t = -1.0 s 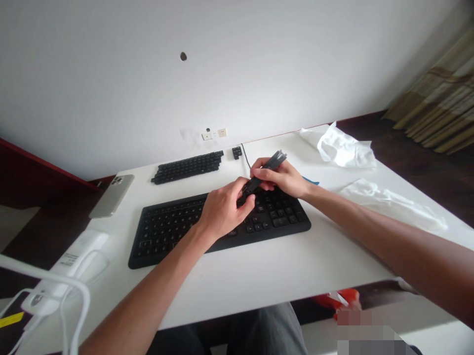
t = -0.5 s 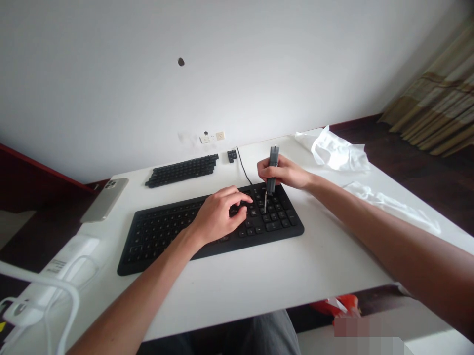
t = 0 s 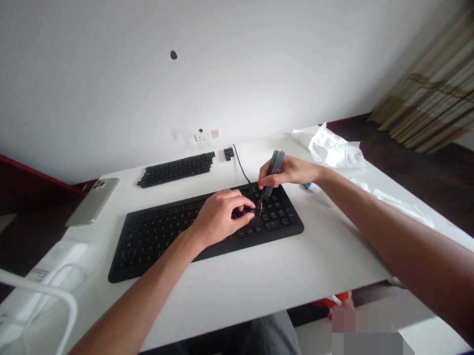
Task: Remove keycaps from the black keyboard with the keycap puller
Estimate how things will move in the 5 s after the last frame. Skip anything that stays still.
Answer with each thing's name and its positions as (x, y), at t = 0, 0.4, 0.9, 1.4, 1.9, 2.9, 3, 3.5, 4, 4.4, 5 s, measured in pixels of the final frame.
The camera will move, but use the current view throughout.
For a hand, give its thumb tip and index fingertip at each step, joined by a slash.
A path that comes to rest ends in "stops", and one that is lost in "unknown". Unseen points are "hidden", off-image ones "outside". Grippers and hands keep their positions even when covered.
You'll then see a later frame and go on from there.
dark gray keycap puller: (272, 175) (272, 180) (274, 179) (270, 182) (269, 186) (265, 178) (268, 182) (259, 180) (254, 175) (253, 174) (258, 173)
left hand: (251, 214)/(254, 210) (252, 214)/(253, 211) (253, 214)/(252, 212) (252, 215)/(251, 211) (257, 216)/(249, 217) (257, 213)/(258, 189) (258, 212)/(258, 188) (259, 213)/(265, 211) (259, 213)/(264, 209) (258, 212)/(263, 206) (261, 213)/(263, 198)
right hand: (263, 185)/(261, 190) (264, 193)/(259, 195) (265, 204)/(257, 205) (260, 213)/(254, 208) (257, 215)/(253, 211) (252, 202)/(255, 208) (253, 211)/(256, 215) (245, 207)/(257, 214) (242, 202)/(254, 207) (243, 199)/(253, 206) (247, 198)/(259, 204)

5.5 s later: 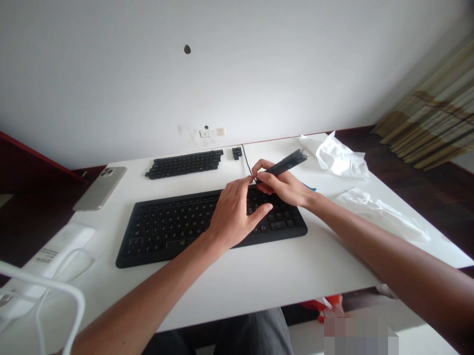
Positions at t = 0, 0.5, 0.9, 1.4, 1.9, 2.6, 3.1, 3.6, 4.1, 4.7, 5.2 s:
dark gray keycap puller: (281, 166) (254, 166) (214, 151) (214, 151) (213, 149) (212, 147) (212, 147) (211, 146) (219, 148) (226, 154) (227, 151)
black keycap: hidden hidden (256, 209) (260, 163) (246, 141) (241, 158) (242, 156) (241, 157) hidden hidden hidden
left hand: (272, 205)/(260, 180) (241, 181)/(243, 179) (212, 163)/(217, 172) (214, 166)/(214, 173) (212, 164)/(215, 170) (211, 161)/(214, 168) (210, 161)/(213, 168) (211, 161)/(214, 168) (216, 164)/(219, 167) (220, 169)/(216, 164) (225, 178)/(217, 163)
right hand: (258, 172)/(255, 179) (249, 209)/(254, 192) (259, 216)/(255, 212) (258, 164)/(259, 164) (245, 142)/(245, 139) (243, 161)/(239, 159) (245, 159)/(242, 158) (245, 159)/(239, 157) (227, 161)/(224, 156) (217, 147)/(225, 160) (220, 142)/(223, 159)

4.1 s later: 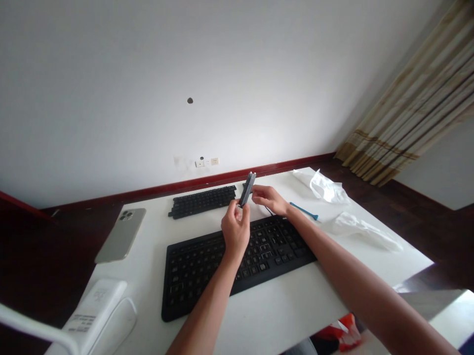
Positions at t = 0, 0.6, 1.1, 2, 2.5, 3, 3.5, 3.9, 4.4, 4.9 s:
dark gray keycap puller: (247, 190) (254, 195) (254, 193) (315, 176) (323, 232) (317, 233) (320, 241) (310, 242) (320, 241) (314, 240)
left hand: (247, 204)/(246, 205) (249, 208)/(243, 203) (250, 214)/(242, 201) (258, 283)/(266, 265) (290, 273)/(283, 246) (291, 276)/(284, 252) (291, 275)/(285, 243) (290, 274)/(285, 249) (291, 273)/(283, 252) (291, 273)/(282, 253)
right hand: (252, 200)/(246, 195) (249, 191)/(251, 200) (250, 187)/(250, 199) (307, 175)/(301, 178) (314, 233)/(306, 231) (307, 234)/(301, 233) (303, 241)/(300, 241) (297, 242)/(290, 245) (301, 240)/(295, 238) (297, 243)/(289, 243)

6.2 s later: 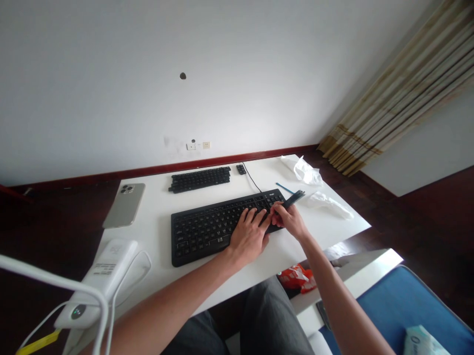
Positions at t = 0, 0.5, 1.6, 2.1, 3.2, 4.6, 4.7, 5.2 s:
dark gray keycap puller: (290, 202) (278, 193) (265, 200) (243, 189) (265, 206) (268, 210) (271, 213) (273, 216)
black keycap: hidden hidden hidden (266, 217) (241, 179) stops
left hand: (268, 235)/(273, 216) (269, 233)/(271, 215) (259, 209)/(263, 205) (248, 197)/(249, 203) (261, 213)/(256, 220) (258, 214)/(259, 210) (260, 216)/(258, 213) (262, 219)/(260, 215)
right hand: (273, 206)/(272, 213) (268, 202)/(268, 211) (259, 212)/(261, 210) (267, 218)/(266, 218) (244, 178)/(243, 178) (257, 222)/(258, 223) (259, 217)/(256, 215) (261, 216)/(257, 213)

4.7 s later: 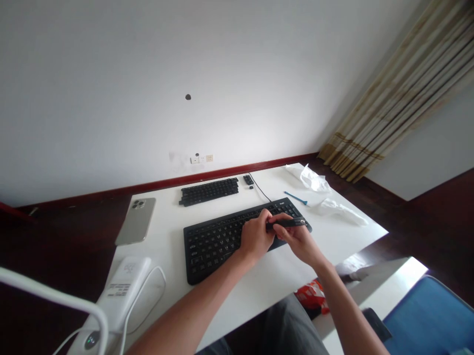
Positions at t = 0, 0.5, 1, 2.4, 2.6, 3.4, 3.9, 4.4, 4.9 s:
dark gray keycap puller: (286, 223) (288, 226) (332, 223) (305, 225) (304, 228) (299, 216) (297, 212) (291, 213) (285, 211)
left hand: (274, 227)/(272, 223) (276, 229)/(274, 225) (274, 230)/(277, 223) (280, 238)/(280, 234) (280, 237)/(279, 234) (282, 237)/(283, 220) (282, 238)/(279, 219) (284, 231)/(281, 210) unknown
right hand: (275, 227)/(270, 225) (277, 226)/(271, 223) (315, 217)/(310, 216) (289, 226)/(285, 233) (286, 229)/(282, 235) (284, 222)/(282, 231) (285, 219)/(287, 232) (275, 220)/(277, 225) (282, 238)/(278, 235)

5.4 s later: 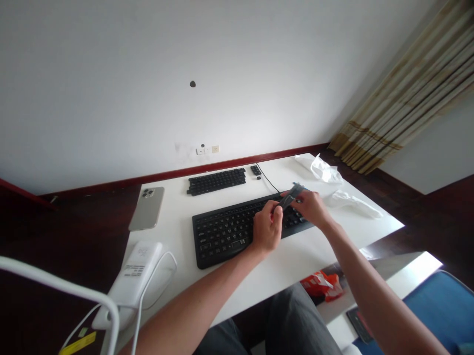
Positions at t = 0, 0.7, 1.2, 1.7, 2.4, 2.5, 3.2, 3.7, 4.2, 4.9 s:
dark gray keycap puller: (288, 199) (289, 199) (284, 195) (305, 209) (333, 219) (332, 219) (326, 221) (317, 211) (314, 207) (300, 197)
black keycap: (273, 205) (258, 182) stops
left hand: (278, 205)/(283, 212) (280, 205)/(285, 213) (278, 204)/(280, 207) (295, 218)/(295, 210) (294, 235)/(294, 222) (294, 235)/(294, 222) (293, 235)/(292, 224) (293, 235)/(294, 222) (293, 236)/(294, 224) (295, 234)/(298, 223)
right hand: (283, 199)/(281, 198) (261, 183)/(256, 185) (266, 180)/(265, 180) (299, 212)/(293, 209) (317, 216)/(313, 216) (315, 217)/(312, 217) (303, 219)/(298, 221) (299, 216)/(299, 225) (299, 213)/(309, 229) (294, 208)/(299, 219)

